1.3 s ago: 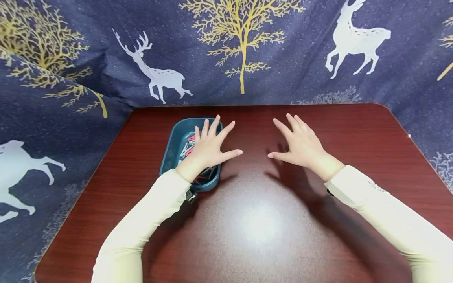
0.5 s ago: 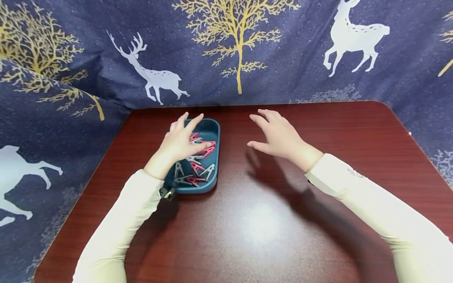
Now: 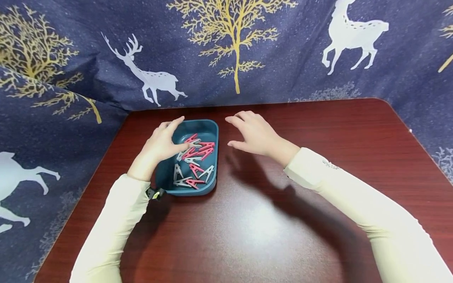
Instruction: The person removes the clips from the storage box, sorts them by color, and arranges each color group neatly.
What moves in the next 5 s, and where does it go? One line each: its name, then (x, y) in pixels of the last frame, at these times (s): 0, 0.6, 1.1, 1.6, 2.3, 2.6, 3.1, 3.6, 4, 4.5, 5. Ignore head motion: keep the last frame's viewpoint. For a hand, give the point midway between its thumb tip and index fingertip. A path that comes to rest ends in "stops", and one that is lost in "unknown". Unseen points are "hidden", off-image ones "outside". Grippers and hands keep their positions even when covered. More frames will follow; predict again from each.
red plastic clip: (207, 153) (207, 153) (207, 153) (207, 153) hidden hidden hidden hidden (196, 151) (195, 150) (197, 143)
left hand: (185, 130) (170, 132) (163, 136) (162, 140) (162, 146) stops
right hand: (227, 131) (205, 137) (195, 146) (193, 151) (198, 156) (198, 157) (201, 159) (201, 160) (200, 160) (194, 156) (192, 149)

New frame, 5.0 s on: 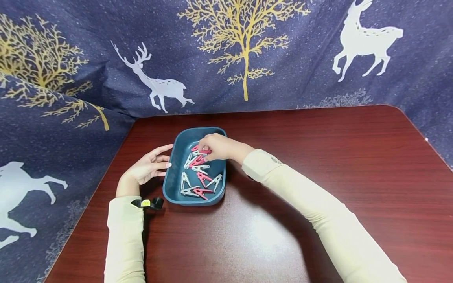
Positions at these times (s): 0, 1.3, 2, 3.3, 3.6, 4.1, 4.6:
red plastic clip: (206, 152) (213, 143) (226, 142) (254, 146) (255, 148) (256, 149) (256, 153)
right hand: (200, 156) (207, 146) (218, 140) (250, 140) (251, 143) (252, 144) (255, 147)

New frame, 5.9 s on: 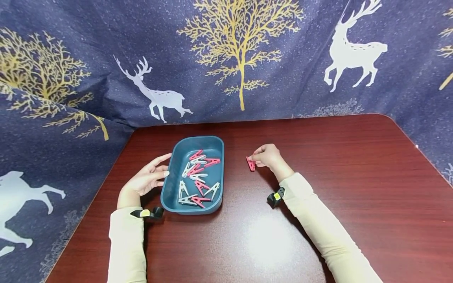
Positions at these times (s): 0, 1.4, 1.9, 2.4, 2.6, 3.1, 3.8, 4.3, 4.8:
right hand: (251, 158) (234, 150) (222, 151) (213, 151) (210, 152) (206, 154) (204, 160) stops

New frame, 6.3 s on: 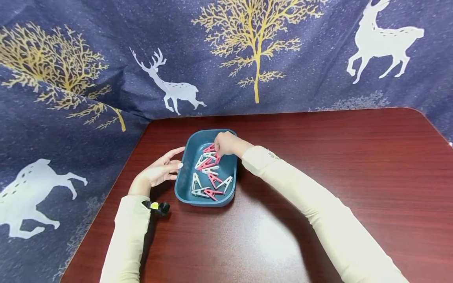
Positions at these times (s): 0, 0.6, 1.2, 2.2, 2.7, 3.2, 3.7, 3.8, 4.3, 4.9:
red plastic clip: (218, 158) (218, 155) (215, 151) (215, 147) (219, 145) (227, 144) (237, 142) (239, 142) (253, 143) (266, 148)
right hand: (217, 155) (216, 149) (214, 147) (215, 138) (218, 136) (225, 134) (236, 132) (238, 132) (251, 133) (266, 137)

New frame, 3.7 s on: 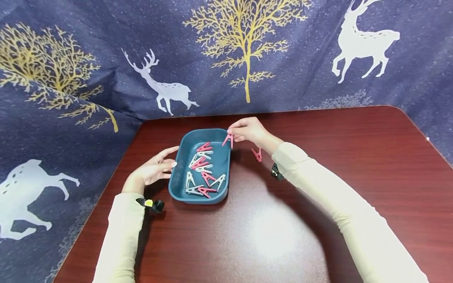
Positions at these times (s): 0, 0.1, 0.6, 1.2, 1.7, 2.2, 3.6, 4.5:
red plastic clip: (229, 140) (231, 140) (244, 141) (256, 145) (265, 149) (268, 153) stops
right hand: (227, 131) (230, 131) (243, 131) (257, 135) (264, 141) (266, 145) (266, 147) (269, 143)

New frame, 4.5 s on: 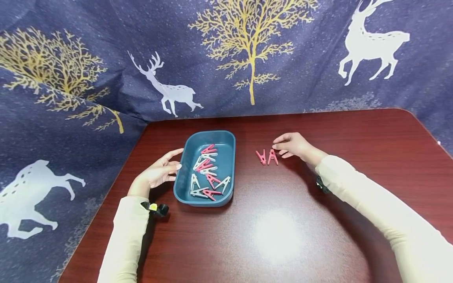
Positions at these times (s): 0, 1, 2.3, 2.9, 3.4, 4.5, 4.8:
pale blue plastic clip: (224, 183) (224, 183) (224, 183) (224, 183) (222, 186) (215, 182) (217, 176)
right hand: (274, 146) (260, 147) (217, 175) (218, 185) (223, 182) (215, 184) (215, 177)

